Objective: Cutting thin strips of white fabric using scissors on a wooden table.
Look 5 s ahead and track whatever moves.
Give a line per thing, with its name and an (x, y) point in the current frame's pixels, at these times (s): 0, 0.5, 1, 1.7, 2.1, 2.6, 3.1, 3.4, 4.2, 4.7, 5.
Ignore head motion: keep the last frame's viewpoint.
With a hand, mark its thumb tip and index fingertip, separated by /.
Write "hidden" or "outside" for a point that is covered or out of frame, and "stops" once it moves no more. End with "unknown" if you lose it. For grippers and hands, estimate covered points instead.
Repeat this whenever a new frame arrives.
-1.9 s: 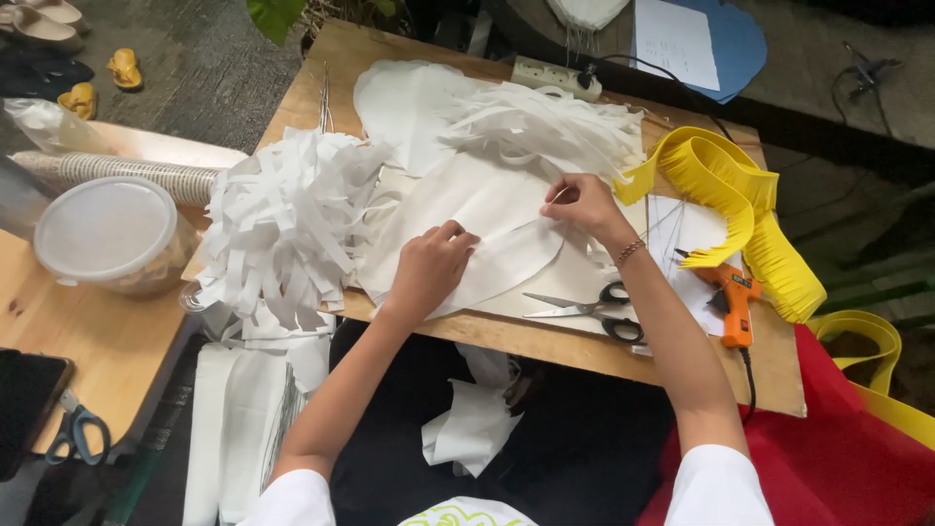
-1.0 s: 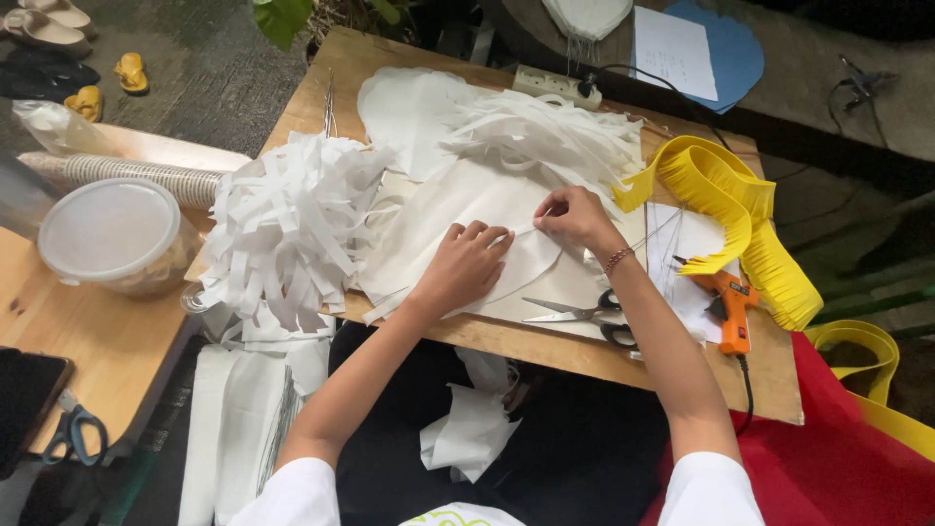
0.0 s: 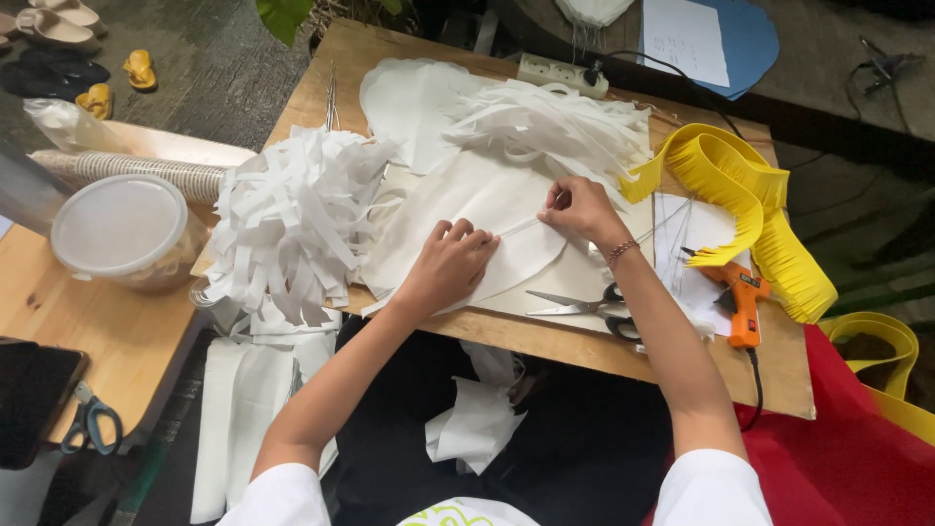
thin white fabric strip: (489, 238) (482, 242) (468, 244) (457, 251) (452, 255) (448, 256) (448, 255) (453, 252) (507, 230) (548, 115) hidden
left hand: (482, 261)/(492, 248) (443, 260)/(470, 251) (424, 267)/(450, 257) (401, 283)/(428, 269) (382, 300)/(401, 281) (373, 296)/(369, 293) (370, 293)/(365, 298) (361, 296)/(369, 298) (469, 225)/(480, 225) (446, 100)/(452, 109) (477, 140)/(488, 138)
right hand: (540, 220)/(546, 211) (540, 221)/(546, 212) (541, 220)/(547, 211) (540, 221)/(547, 213) (541, 221)/(547, 212) (542, 219)/(548, 211) (542, 218)/(546, 209) (541, 219)/(545, 210) (545, 254)/(530, 240) (631, 133)/(632, 122) (610, 228)/(614, 202)

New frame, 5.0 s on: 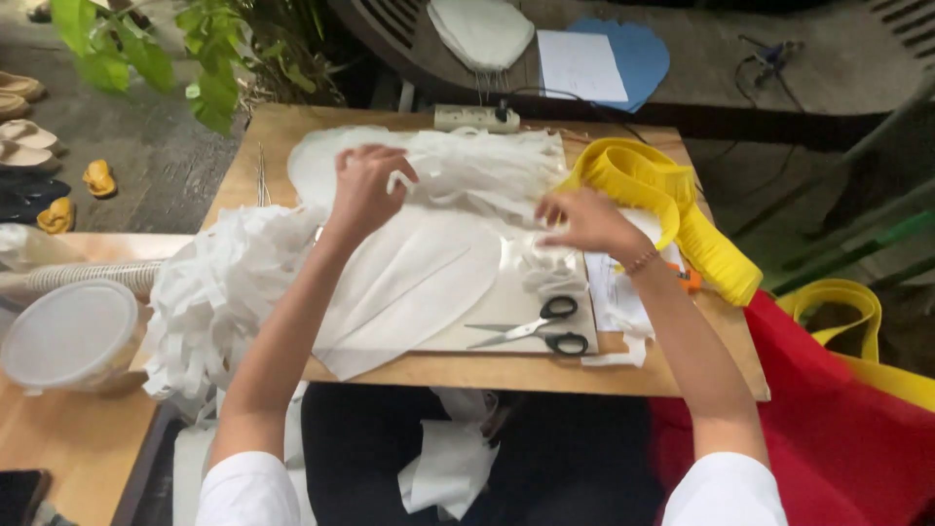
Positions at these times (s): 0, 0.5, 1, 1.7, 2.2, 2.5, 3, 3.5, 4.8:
thin white fabric strip: (552, 263) (543, 258) (551, 286) (512, 313) (449, 305) (416, 275) (473, 169) hidden hidden
left hand: (400, 186)/(410, 183) (552, 264)/(538, 240) (487, 263)/(480, 240) (473, 323)/(467, 308) (376, 299)/(370, 296) (242, 258)/(241, 264) (464, 154)/(462, 138) (451, 142)/(449, 92) (510, 249)/(506, 219)
right hand: (540, 246)/(540, 220) (536, 248)/(544, 233) (625, 229)/(634, 224) (560, 325)/(557, 281) (525, 324)/(519, 346) (580, 293)/(573, 306) (482, 190)/(475, 197) (510, 147)/(509, 159) (518, 248)/(520, 239)

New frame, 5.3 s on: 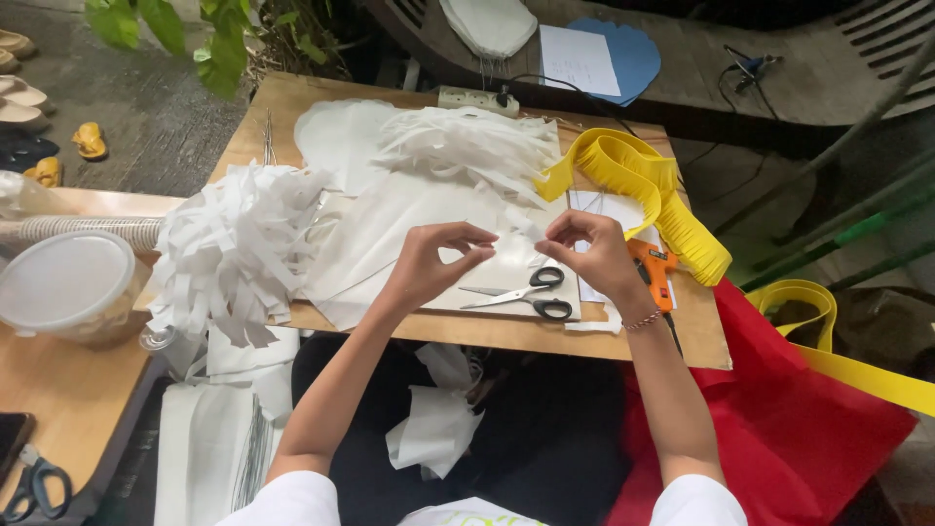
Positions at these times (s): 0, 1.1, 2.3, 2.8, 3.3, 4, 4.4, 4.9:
thin white fabric strip: (519, 243) (494, 228) (457, 427) (426, 486) stops
thin white fabric strip: hidden hidden (535, 229) (537, 285) (501, 305) (546, 290) (508, 227) (465, 121)
left hand: (497, 253)/(498, 240) (431, 224)/(432, 223) (436, 388)/(422, 396) (489, 336)/(473, 295) (499, 309)/(495, 301) (453, 326)/(457, 321) (404, 233)/(404, 215) (377, 116)/(377, 100)
right hand: (536, 249)/(541, 240) (564, 246)/(563, 258) (542, 239)/(555, 233) (531, 271)/(525, 247) (549, 289)/(549, 280) (655, 262)/(650, 263) (614, 230)/(615, 211) (557, 143)/(554, 131)

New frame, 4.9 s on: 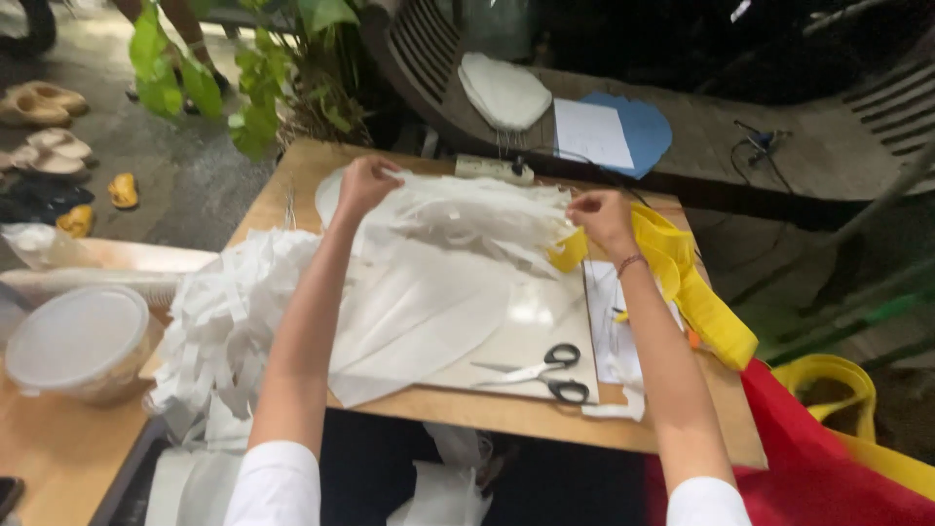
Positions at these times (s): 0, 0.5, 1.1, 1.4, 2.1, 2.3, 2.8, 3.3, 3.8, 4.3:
thin white fabric strip: (614, 411) (614, 411) (614, 411) (610, 405) (607, 406) (635, 388) (564, 398) (588, 408) (532, 411) (512, 366)
left hand: (398, 185)/(399, 170) (391, 186)/(380, 174) (510, 318)/(514, 293) (539, 390)/(546, 367) (569, 435)/(578, 417) (547, 438)/(553, 424) (563, 408)/(560, 399) (539, 461)/(533, 454) (452, 430)/(442, 427) (396, 351)/(387, 336)
right hand: (571, 215)/(568, 204) (590, 234)/(592, 218) (631, 388)/(635, 354) (622, 415)/(624, 383) (608, 415)/(611, 406) (619, 386)/(621, 390) (555, 407)/(572, 389) (620, 373)/(628, 368) (630, 382)/(641, 378) (639, 368)/(641, 359)

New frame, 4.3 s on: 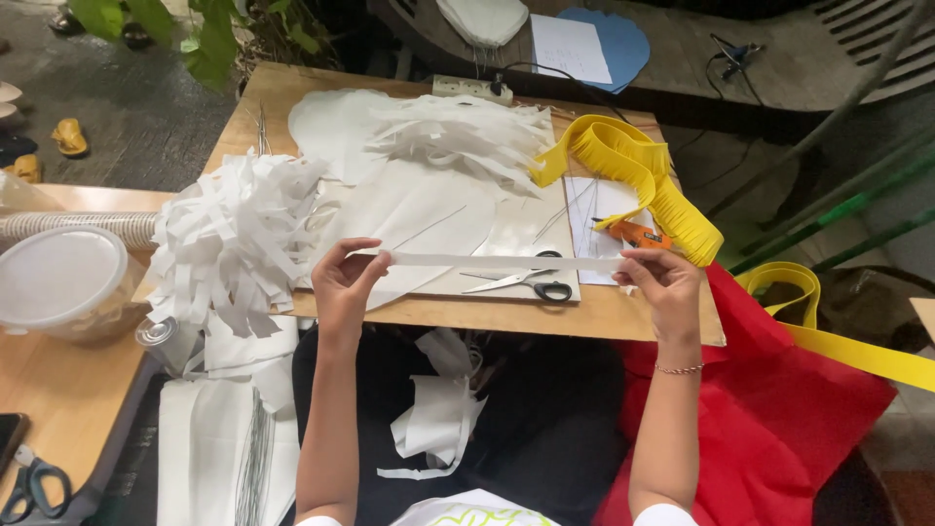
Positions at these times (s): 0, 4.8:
left hand: (390, 255)/(379, 242) outside
right hand: (623, 261)/(625, 252) (520, 352)/(529, 329)

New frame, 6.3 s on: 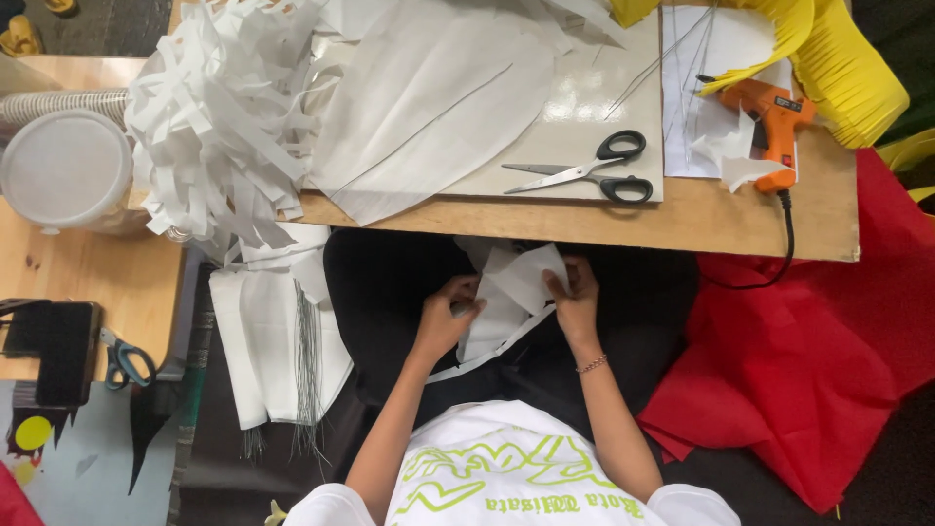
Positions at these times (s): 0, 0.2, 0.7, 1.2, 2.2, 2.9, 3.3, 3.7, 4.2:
jagged white fabric offcut: (511, 292) (518, 290) (512, 268) (475, 348) (394, 222) (396, 199) (400, 206) stops
left hand: (490, 300)/(479, 285) (479, 296)/(475, 292) (426, 272)/(425, 269) (413, 278)/(419, 278) (269, 264)/(267, 261) (287, 242)/(279, 247) (311, 260)/(306, 269) (307, 246)/(303, 257) (309, 242)/(307, 253)
right hand: (547, 269)/(556, 262) (564, 260)/(581, 248) (612, 256)/(626, 255) (543, 379)/(529, 355) (528, 102)/(532, 86) (519, 92)/(530, 77) (522, 77)/(533, 69) (527, 77)/(531, 73) (530, 79)/(530, 74)

